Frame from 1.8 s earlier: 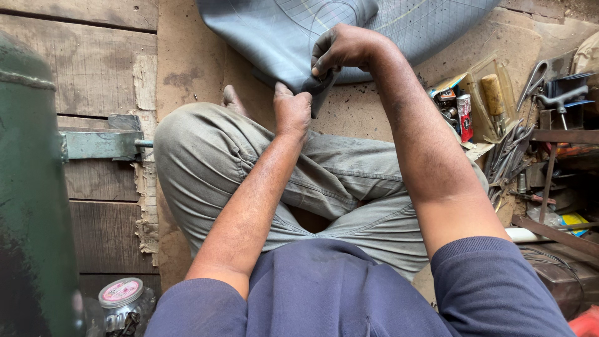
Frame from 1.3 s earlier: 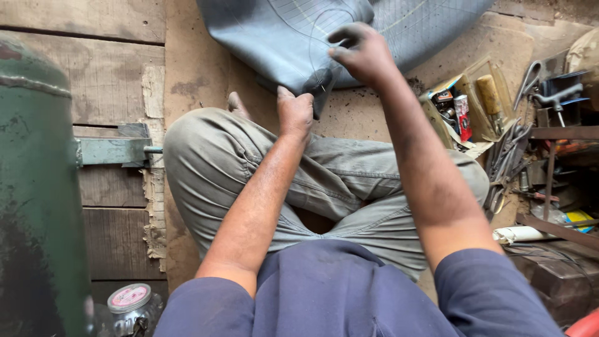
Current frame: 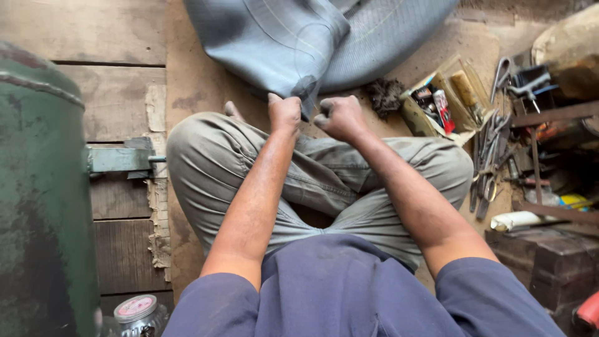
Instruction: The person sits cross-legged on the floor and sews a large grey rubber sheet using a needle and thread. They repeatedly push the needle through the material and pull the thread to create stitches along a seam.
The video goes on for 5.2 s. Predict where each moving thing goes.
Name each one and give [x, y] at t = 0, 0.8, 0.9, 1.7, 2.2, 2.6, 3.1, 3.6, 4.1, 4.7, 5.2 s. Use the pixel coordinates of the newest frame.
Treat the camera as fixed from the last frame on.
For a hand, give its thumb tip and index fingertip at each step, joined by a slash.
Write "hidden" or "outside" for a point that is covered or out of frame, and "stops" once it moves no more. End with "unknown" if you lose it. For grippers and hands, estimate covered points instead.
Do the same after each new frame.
sewing needle with thread: [318, 109] [422, 79] [465, 74] [324, 92] [317, 83] [313, 84] [320, 74] [323, 75] [321, 79] [307, 81] [313, 79]
left hand: [297, 97]/[285, 87] [310, 75]/[241, 65] [309, 76]/[241, 64] [295, 81]/[294, 86] [291, 82]/[296, 89] [293, 82]/[298, 91] [290, 82]/[296, 89] [296, 84]/[282, 93] [296, 87]/[276, 91] [285, 76]/[277, 63] [310, 85]/[297, 62]
right hand: [318, 112]/[327, 112] [455, 47]/[451, 59] [522, 46]/[507, 61] [329, 89]/[328, 79] [322, 82]/[321, 82] [316, 85]/[321, 85] [321, 73]/[321, 70] [327, 75]/[322, 65] [324, 74]/[320, 60] [312, 79]/[313, 79] [318, 76]/[319, 74]

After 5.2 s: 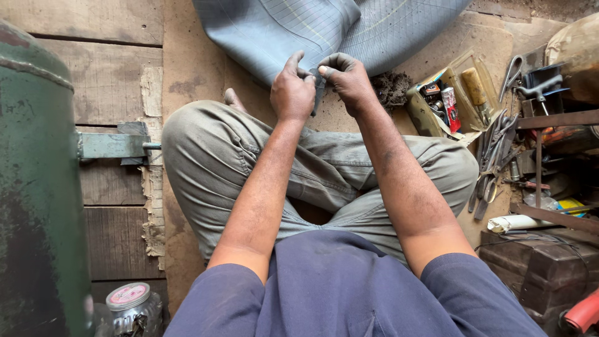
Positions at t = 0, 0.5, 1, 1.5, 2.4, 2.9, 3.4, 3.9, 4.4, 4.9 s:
sewing needle with thread: [315, 72] [314, 69] [309, 70] [304, 63] [320, 74] [320, 98] [344, 52] [368, 86] [368, 89] [393, 85]
left hand: [312, 78]/[299, 53] [310, 73]/[294, 49] [292, 68]/[262, 48] [303, 87]/[297, 86] [303, 87]/[297, 88] [291, 71]/[294, 70] [303, 65]/[302, 72] [300, 70]/[300, 73] stops
right hand: [321, 68]/[321, 66] [330, 75]/[319, 62] [311, 71]/[312, 71] [304, 59]/[305, 58] [329, 51]/[324, 37] [324, 96]/[325, 79] [351, 59]/[346, 60] [377, 83]/[377, 89] [378, 87]/[378, 91] [417, 77]/[413, 78]

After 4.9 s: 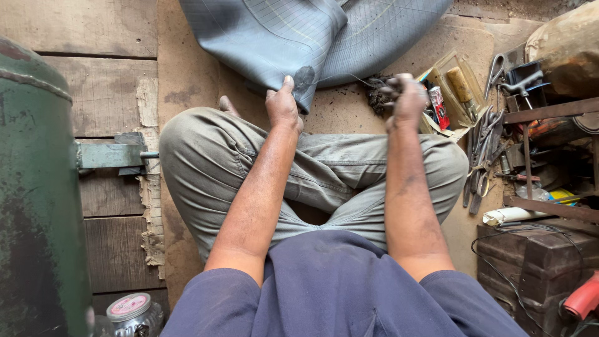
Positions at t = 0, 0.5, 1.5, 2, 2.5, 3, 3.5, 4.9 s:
sewing needle with thread: [379, 86] [467, 83] [506, 79] [436, 72] [367, 65] [302, 74] [298, 77] [303, 88]
left hand: [287, 76]/[288, 81] [284, 78]/[284, 76] [283, 76]/[281, 73] [282, 78]/[281, 80] [274, 77]/[281, 79] [274, 72]/[276, 81] [277, 74]/[275, 82] [289, 83]/[278, 83]
right hand: [401, 77]/[398, 79] [503, 65]/[512, 50] [567, 45]/[561, 44] [567, 21]/[566, 13] [370, 52]/[369, 47] [307, 71]/[305, 72] [310, 73]/[303, 80] [308, 89]/[305, 88]

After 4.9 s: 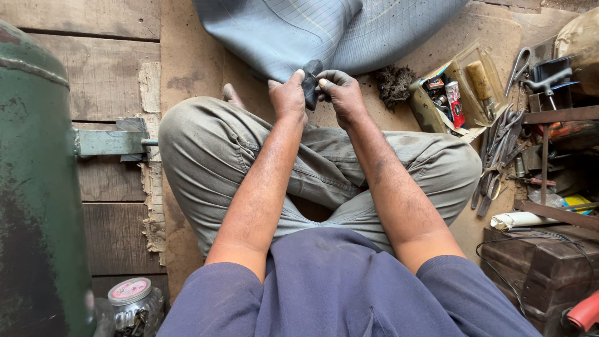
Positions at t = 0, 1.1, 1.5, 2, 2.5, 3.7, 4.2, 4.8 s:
sewing needle with thread: [314, 78] [316, 77] [315, 76] [309, 70] [299, 27] [315, 28] [322, 22] [353, 24]
left hand: [300, 71]/[289, 71] [288, 65]/[290, 72] [283, 65]/[294, 73] [283, 64]/[292, 69] [289, 64]/[294, 68] [308, 65]/[296, 74] [301, 60]/[300, 81] [295, 61]/[296, 68]
right hand: [320, 80]/[317, 78] [322, 81]/[322, 81] [321, 79]/[322, 80] [312, 63]/[314, 62] [298, 19]/[304, 16] [433, 7]/[430, 7] [432, 18]/[429, 14] [350, 24]/[347, 17]

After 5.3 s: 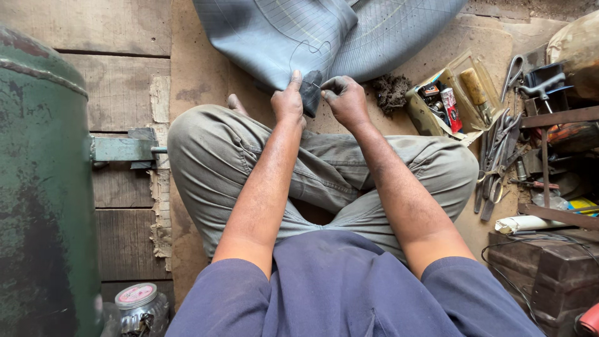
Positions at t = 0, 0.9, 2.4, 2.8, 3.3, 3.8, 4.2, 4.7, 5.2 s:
sewing needle with thread: [317, 86] [308, 75] [300, 75] [307, 80] [312, 83] [316, 96] [342, 102] [376, 62] [441, 75]
left hand: [296, 71]/[298, 80] [295, 70]/[297, 84] [293, 73]/[297, 79] [292, 73]/[295, 79] [288, 69]/[295, 79] [267, 66]/[277, 71] [279, 66]/[282, 78] [293, 77]/[288, 83] [293, 81]/[288, 86]
right hand: [322, 92]/[324, 89] [307, 71]/[309, 65] [303, 74]/[308, 64] [307, 78]/[306, 72] [319, 77]/[325, 74] [321, 100]/[325, 100] [347, 111]/[349, 108] [390, 53]/[391, 53] [491, 39]/[483, 54]

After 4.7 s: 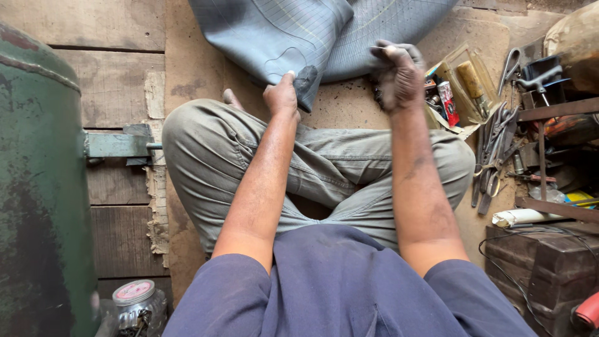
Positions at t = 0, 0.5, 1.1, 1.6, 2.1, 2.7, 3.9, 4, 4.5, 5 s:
sewing needle with thread: [376, 56] [442, 68] [475, 65] [462, 78] [327, 81] [340, 71] [298, 65] [295, 68] [312, 78] [320, 97]
left hand: [293, 72]/[288, 78] [292, 76]/[288, 81] [288, 67]/[286, 80] [293, 62]/[291, 75] [308, 62]/[297, 67] [309, 60]/[296, 66] [286, 67]/[297, 71] [288, 68]/[299, 71] [285, 66]/[295, 69] [281, 63]/[294, 67]
right hand: [391, 46]/[391, 47] [493, 31]/[484, 46] [520, 49]/[515, 47] [489, 61]/[495, 57] [330, 78]/[330, 76] [341, 76]/[346, 59] [299, 59]/[301, 62] [294, 58]/[297, 59] [335, 52]/[338, 59] [324, 95]/[325, 96]

